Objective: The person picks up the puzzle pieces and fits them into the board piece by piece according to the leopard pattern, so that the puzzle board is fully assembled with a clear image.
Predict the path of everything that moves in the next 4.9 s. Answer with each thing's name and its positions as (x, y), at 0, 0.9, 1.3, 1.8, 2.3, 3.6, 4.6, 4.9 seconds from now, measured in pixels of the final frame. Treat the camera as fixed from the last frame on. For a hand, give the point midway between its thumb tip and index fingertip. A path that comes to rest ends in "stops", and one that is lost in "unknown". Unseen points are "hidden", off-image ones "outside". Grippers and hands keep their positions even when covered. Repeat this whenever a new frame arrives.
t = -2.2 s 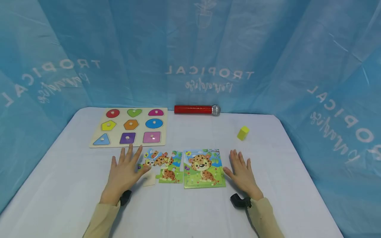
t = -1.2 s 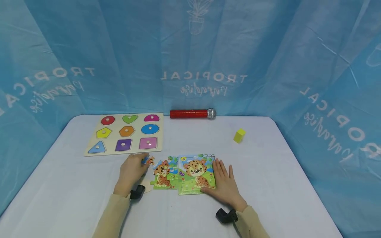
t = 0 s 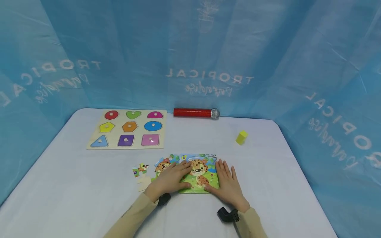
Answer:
jigsaw piece with sky and branch: (174, 158) (172, 154) (172, 154) (167, 153) (173, 154) (211, 160) stops
jigsaw piece with leopard forehead: (163, 163) (163, 163) (163, 163) (163, 163) (163, 163) (163, 163) (163, 163) (156, 170)
left hand: (189, 175) (166, 156) (167, 158) (159, 154) (168, 151) (204, 173) (159, 166) (152, 168)

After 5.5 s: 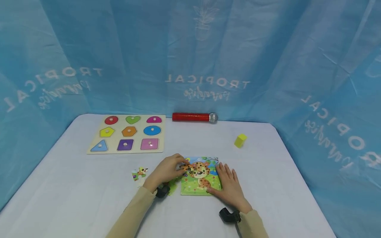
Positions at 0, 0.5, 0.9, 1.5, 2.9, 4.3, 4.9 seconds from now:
jigsaw piece with leopard forehead: (187, 168) (201, 165) stops
jigsaw piece with butterfly and cheek: (140, 173) (140, 173) (140, 173) (140, 173) (140, 173) (186, 174) (189, 175)
left hand: (183, 168) (197, 166) (198, 167) (202, 173) (177, 165) (183, 176) (187, 180)

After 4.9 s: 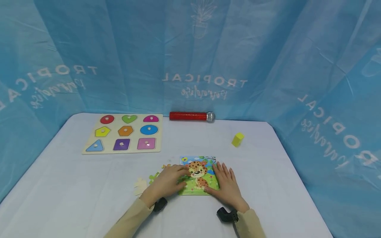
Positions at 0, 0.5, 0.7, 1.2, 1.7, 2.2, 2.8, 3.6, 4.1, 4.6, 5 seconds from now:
jigsaw piece with pond and grass: (173, 174) (173, 174) (173, 174) (173, 174) (171, 172) (170, 171) (199, 172) (208, 174) stops
left hand: (185, 179) (188, 183) (188, 184) (169, 164) (163, 167) (163, 167) (192, 169) (201, 180) stops

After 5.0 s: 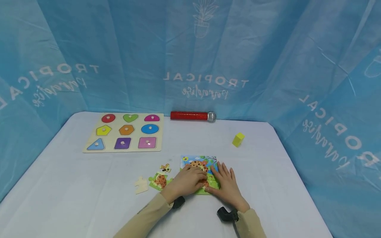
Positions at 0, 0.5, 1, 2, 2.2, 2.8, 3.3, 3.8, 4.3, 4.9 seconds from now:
jigsaw piece with leopard nose: (166, 169) (166, 169) (164, 166) (162, 160) (176, 163) (196, 169) (198, 173) stops
left hand: (203, 180) (204, 176) (186, 168) (163, 158) (177, 161) (194, 169) (197, 182) stops

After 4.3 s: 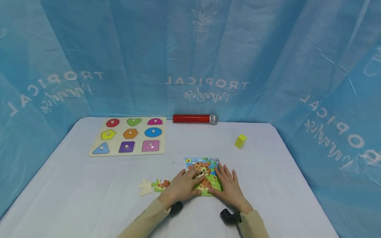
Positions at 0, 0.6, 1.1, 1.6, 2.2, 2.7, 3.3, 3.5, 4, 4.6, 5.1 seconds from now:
jigsaw corner piece with leopard back and grass: hidden hidden hidden hidden (171, 187) (170, 184) (176, 180) (184, 181) (206, 184) (211, 188) (212, 189)
left hand: (200, 183) (200, 182) (201, 181) (199, 180) (165, 185) (168, 182) (176, 175) (185, 172) (201, 176) (207, 179) (191, 182)

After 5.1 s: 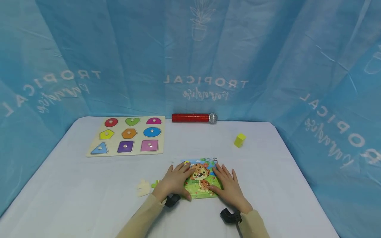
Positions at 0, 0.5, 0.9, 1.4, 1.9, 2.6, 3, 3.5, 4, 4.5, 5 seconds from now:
jigsaw piece with leopard paws: (157, 185) (157, 185) (157, 185) (169, 183) (197, 185) (201, 187) stops
green jigsaw corner piece with plain wooden back: (144, 188) (144, 188) (144, 188) (144, 188) (144, 188) (144, 188) (144, 188) (144, 188) (155, 180) (156, 177) (173, 179)
left hand: (190, 182) (179, 176) (149, 182) (167, 183) (192, 187) (202, 191) (198, 187) (151, 177) (157, 167) (155, 177) (168, 179)

